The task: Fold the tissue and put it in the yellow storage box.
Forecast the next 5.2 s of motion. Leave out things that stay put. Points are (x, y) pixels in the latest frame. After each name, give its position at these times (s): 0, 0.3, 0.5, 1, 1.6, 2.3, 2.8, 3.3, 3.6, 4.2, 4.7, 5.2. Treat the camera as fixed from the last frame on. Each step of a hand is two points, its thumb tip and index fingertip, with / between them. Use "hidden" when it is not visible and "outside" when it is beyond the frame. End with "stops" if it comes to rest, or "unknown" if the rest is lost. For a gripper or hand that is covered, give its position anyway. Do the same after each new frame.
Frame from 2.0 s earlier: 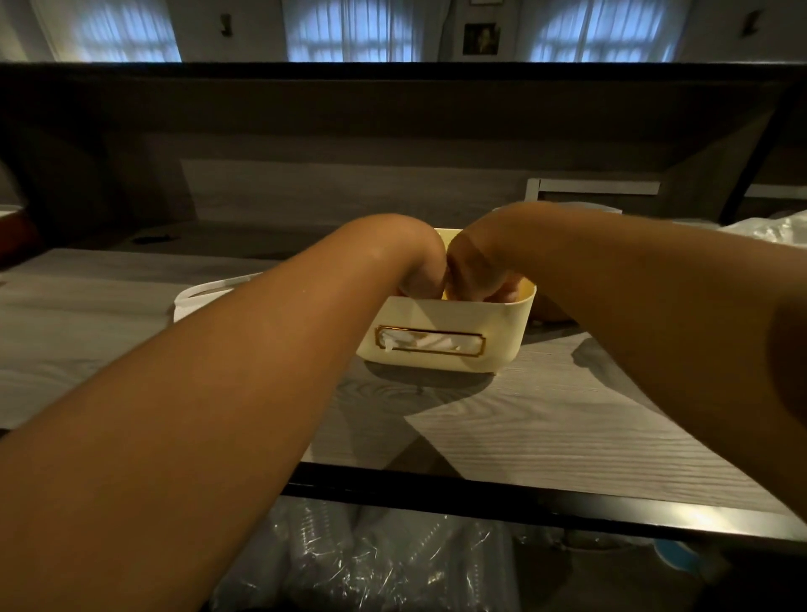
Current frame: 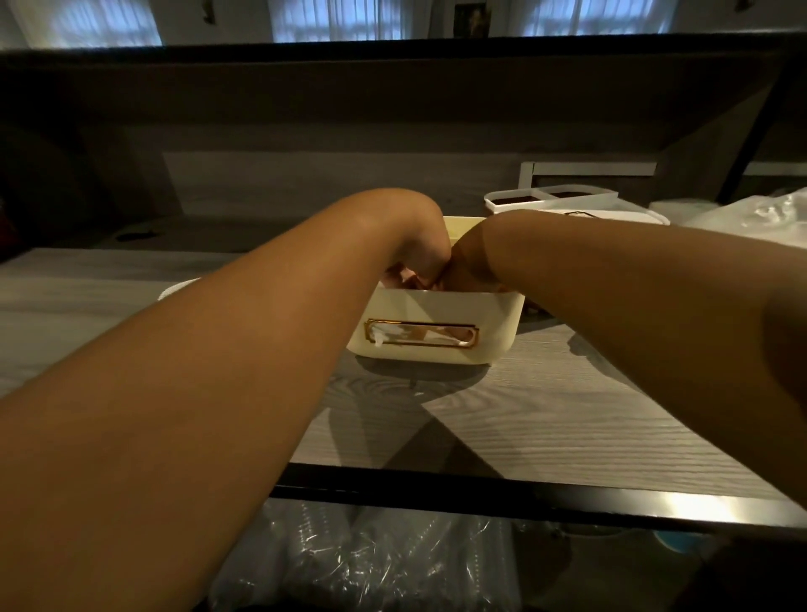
clear plastic bag of tissues: (757, 220) (757, 220) (757, 220) (757, 220) outside outside outside stops
small stack of white tissues: hidden hidden hidden hidden hidden (728, 257) (663, 296) (536, 371) (542, 371) (504, 379) (539, 390) (496, 379)

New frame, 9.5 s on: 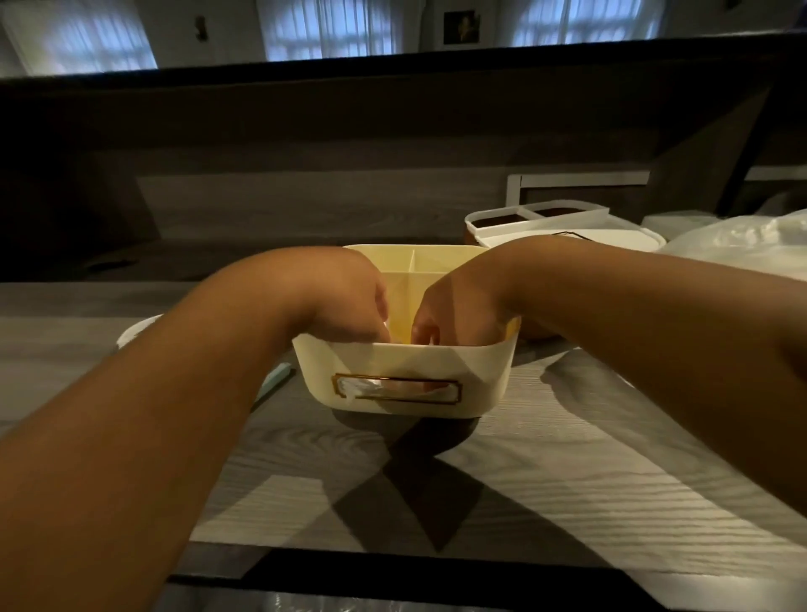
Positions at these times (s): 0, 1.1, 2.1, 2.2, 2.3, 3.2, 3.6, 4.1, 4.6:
small stack of white tissues: hidden hidden hidden hidden hidden (752, 282) (600, 395) (550, 449) (540, 458)

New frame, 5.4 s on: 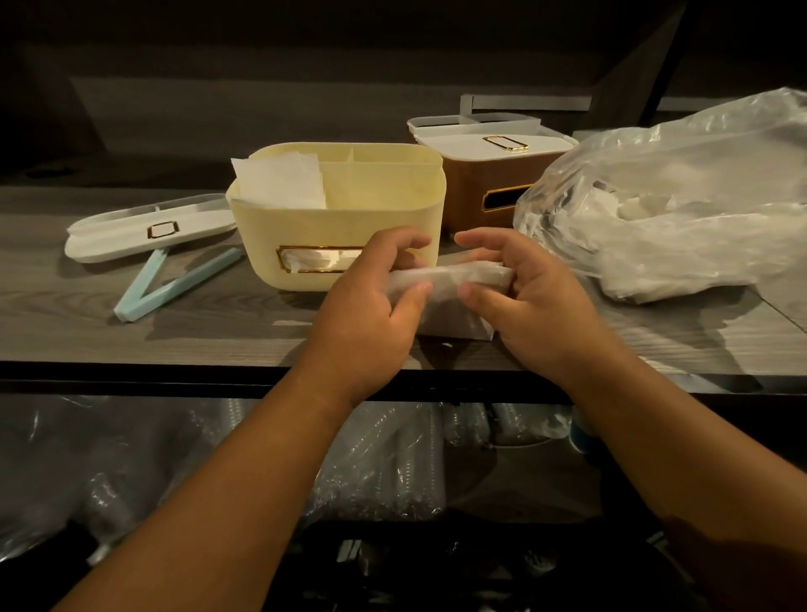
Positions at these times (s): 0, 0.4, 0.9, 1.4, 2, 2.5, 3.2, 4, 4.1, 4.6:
clear plastic bag of tissues: (668, 202) (668, 202) (668, 202) (668, 202) (668, 202) (668, 202) (668, 202) (668, 202) (776, 146) (691, 174)
small stack of white tissues: (446, 297) (444, 293) (437, 282) (394, 163) (390, 154) (398, 191) (388, 206) (378, 222) stops
left hand: (429, 280)/(428, 231) (435, 293)/(416, 229) (422, 285)/(418, 239) (374, 162)/(365, 169) (372, 175)/(361, 177) (373, 201)/(350, 209) (352, 200)/(340, 205) (617, 215)/(643, 189) (616, 227)/(637, 206) (598, 208)/(582, 229)
right hand: (458, 287)/(456, 233) (449, 300)/(456, 232) (447, 292)/(456, 235) (381, 143)/(368, 85) (382, 122)/(373, 76) (380, 167)/(369, 122) (375, 212)/(378, 203) (646, 199)/(635, 210) (660, 210)/(629, 208) (604, 219)/(605, 211)

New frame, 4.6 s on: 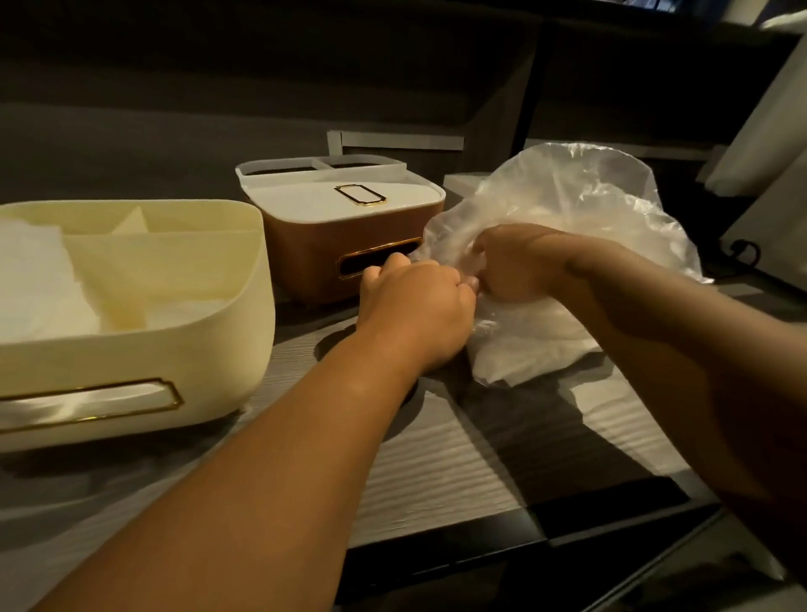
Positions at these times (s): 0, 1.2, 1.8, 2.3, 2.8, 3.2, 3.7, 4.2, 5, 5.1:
clear plastic bag of tissues: (555, 252) (537, 256) (584, 243) (521, 263) stops
small stack of white tissues: hidden hidden (446, 239) (292, 360) (257, 423) (241, 432) (231, 431) (246, 431) (252, 427) (254, 426)
left hand: (469, 271)/(458, 290) (464, 300)/(436, 264) (469, 283)/(427, 228) (263, 399)/(202, 266) (221, 460)/(199, 364) (217, 481)/(146, 402) (156, 482)/(110, 410) (217, 480)/(161, 381) (202, 464)/(154, 394) (214, 453)/(176, 383)
right hand: (481, 275)/(484, 263) (459, 286)/(455, 273) (470, 233)/(457, 193) (296, 405)/(299, 332) (271, 443)/(271, 388) (259, 466)/(233, 366) (263, 447)/(237, 365) (253, 474)/(231, 380) (256, 465)/(242, 373) (259, 459)/(250, 376)

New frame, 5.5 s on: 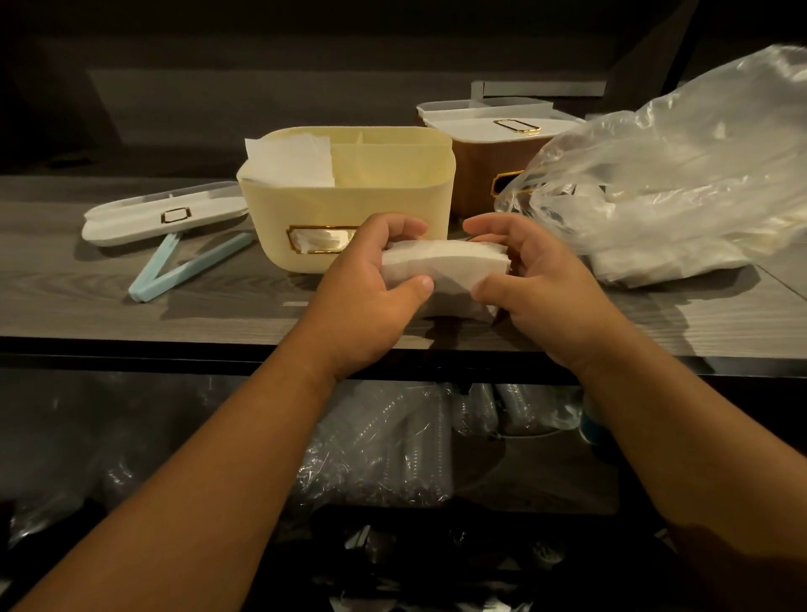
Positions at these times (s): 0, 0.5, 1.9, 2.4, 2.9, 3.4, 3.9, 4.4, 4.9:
clear plastic bag of tissues: (668, 179) (668, 179) (668, 179) (668, 179) (668, 179) (708, 168) (649, 203) (649, 204) (642, 202)
small stack of white tissues: (445, 273) (435, 265) hidden hidden (391, 201) stops
right hand: (469, 293)/(462, 226) (452, 279)/(456, 214) unknown

